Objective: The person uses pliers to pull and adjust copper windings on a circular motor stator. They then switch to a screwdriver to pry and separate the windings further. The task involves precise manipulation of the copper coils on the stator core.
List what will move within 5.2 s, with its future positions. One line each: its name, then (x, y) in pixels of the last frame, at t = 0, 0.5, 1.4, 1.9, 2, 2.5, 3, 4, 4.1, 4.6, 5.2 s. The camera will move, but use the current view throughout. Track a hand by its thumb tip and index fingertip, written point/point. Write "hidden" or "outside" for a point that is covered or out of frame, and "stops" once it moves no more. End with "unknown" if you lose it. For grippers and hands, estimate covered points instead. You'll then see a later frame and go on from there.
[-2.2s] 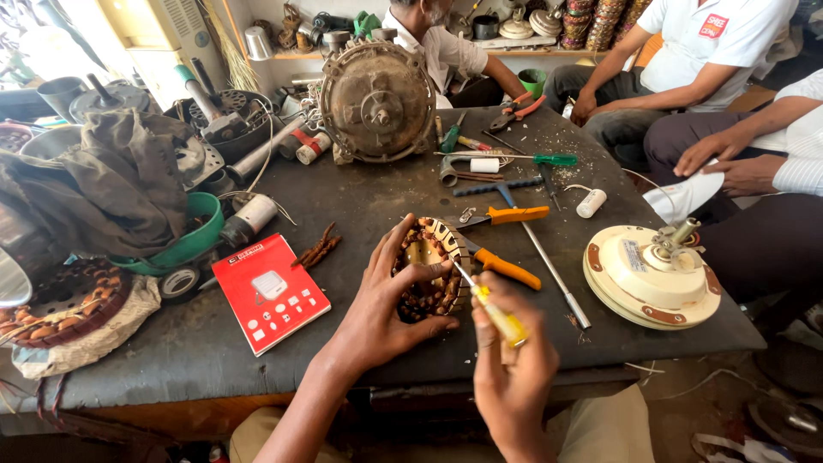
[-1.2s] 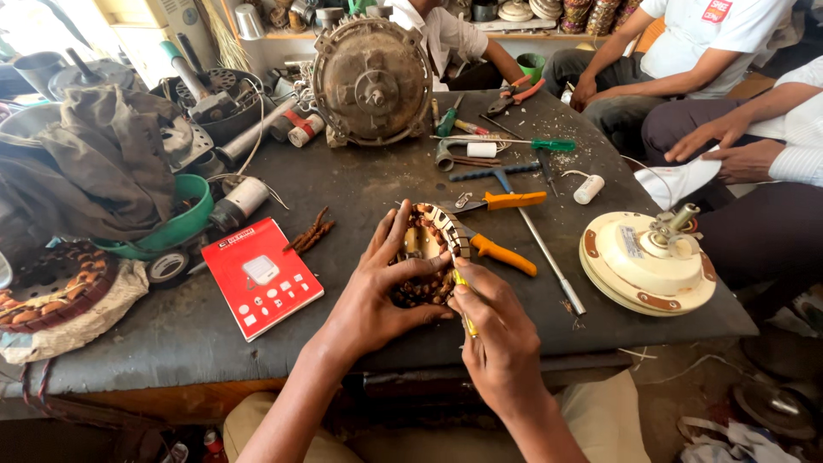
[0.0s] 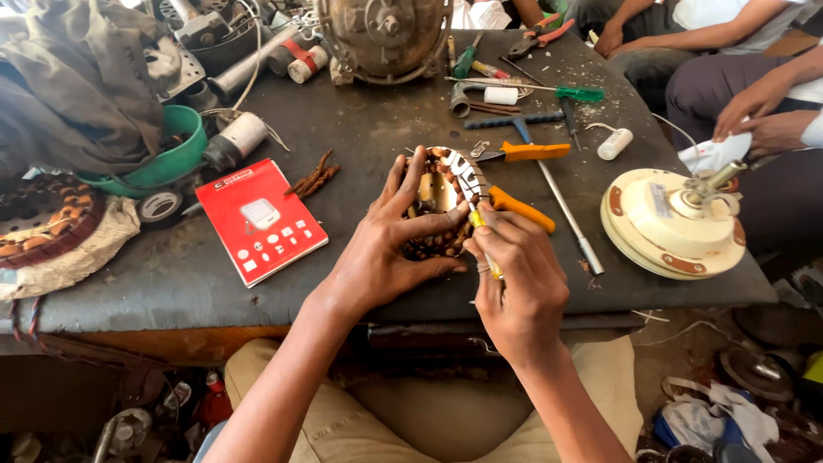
copper-wound motor stator: (441, 203) (440, 204) (436, 202) (437, 201) (437, 203) (435, 205) (446, 204) (446, 194) (443, 190) stops
yellow-handled screwdriver: (481, 231) (498, 225) (478, 234) (511, 248) (508, 247) (488, 229) (381, 287) (512, 201) (517, 212) (502, 227) (501, 224)
left hand: (454, 271)/(465, 211) (455, 272)/(458, 207) (454, 267)/(465, 214) (453, 268)/(458, 200) (454, 268)/(457, 197) (458, 269)/(463, 211) (446, 270)/(466, 218) (473, 224)/(461, 173) (473, 212)/(450, 170) stops
right hand: (470, 240)/(482, 230) (502, 235)/(510, 224) (466, 241)/(482, 232) (509, 267)/(522, 254) (507, 261)/(521, 246) (483, 237)/(495, 225) (388, 303)/(398, 300) (512, 213)/(527, 210) (507, 223)/(524, 212) (497, 229)/(503, 210) (489, 223)/(502, 205)

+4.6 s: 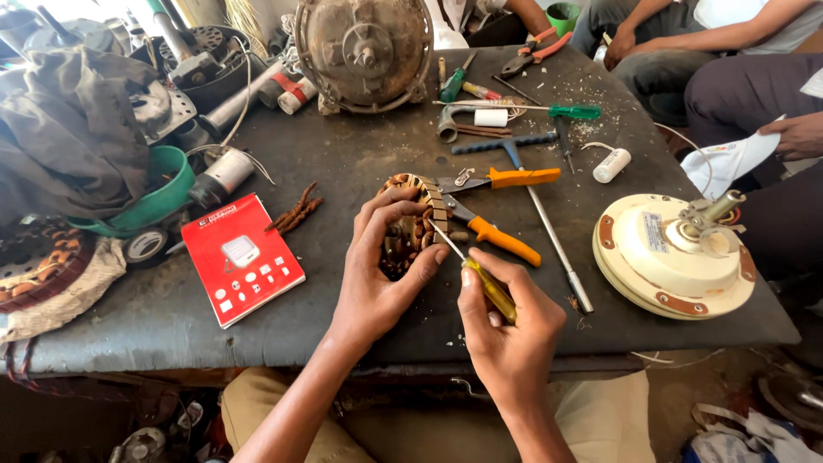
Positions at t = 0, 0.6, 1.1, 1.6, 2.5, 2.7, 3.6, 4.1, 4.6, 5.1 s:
yellow-handled screwdriver: (476, 273) (471, 272) (467, 271) (464, 262) (498, 241) (499, 241) (487, 245) (484, 242) (484, 243) (464, 215)
left hand: (443, 253)/(417, 210) (442, 257)/(418, 210) (443, 256)/(420, 210) (442, 256)/(418, 209) (436, 239)/(417, 207) (427, 211)/(420, 203) (429, 196)/(413, 201) (415, 187)/(419, 206) (400, 194)/(406, 207) (403, 213)/(408, 209)
right hand: (470, 275)/(476, 253) (457, 271)/(471, 250) (456, 271)/(469, 251) (460, 264)/(467, 242) (497, 250)/(504, 226) (497, 249)/(502, 226) (485, 250)/(488, 229) (483, 251)/(487, 230) (481, 250)/(485, 230) (445, 226)/(447, 195)

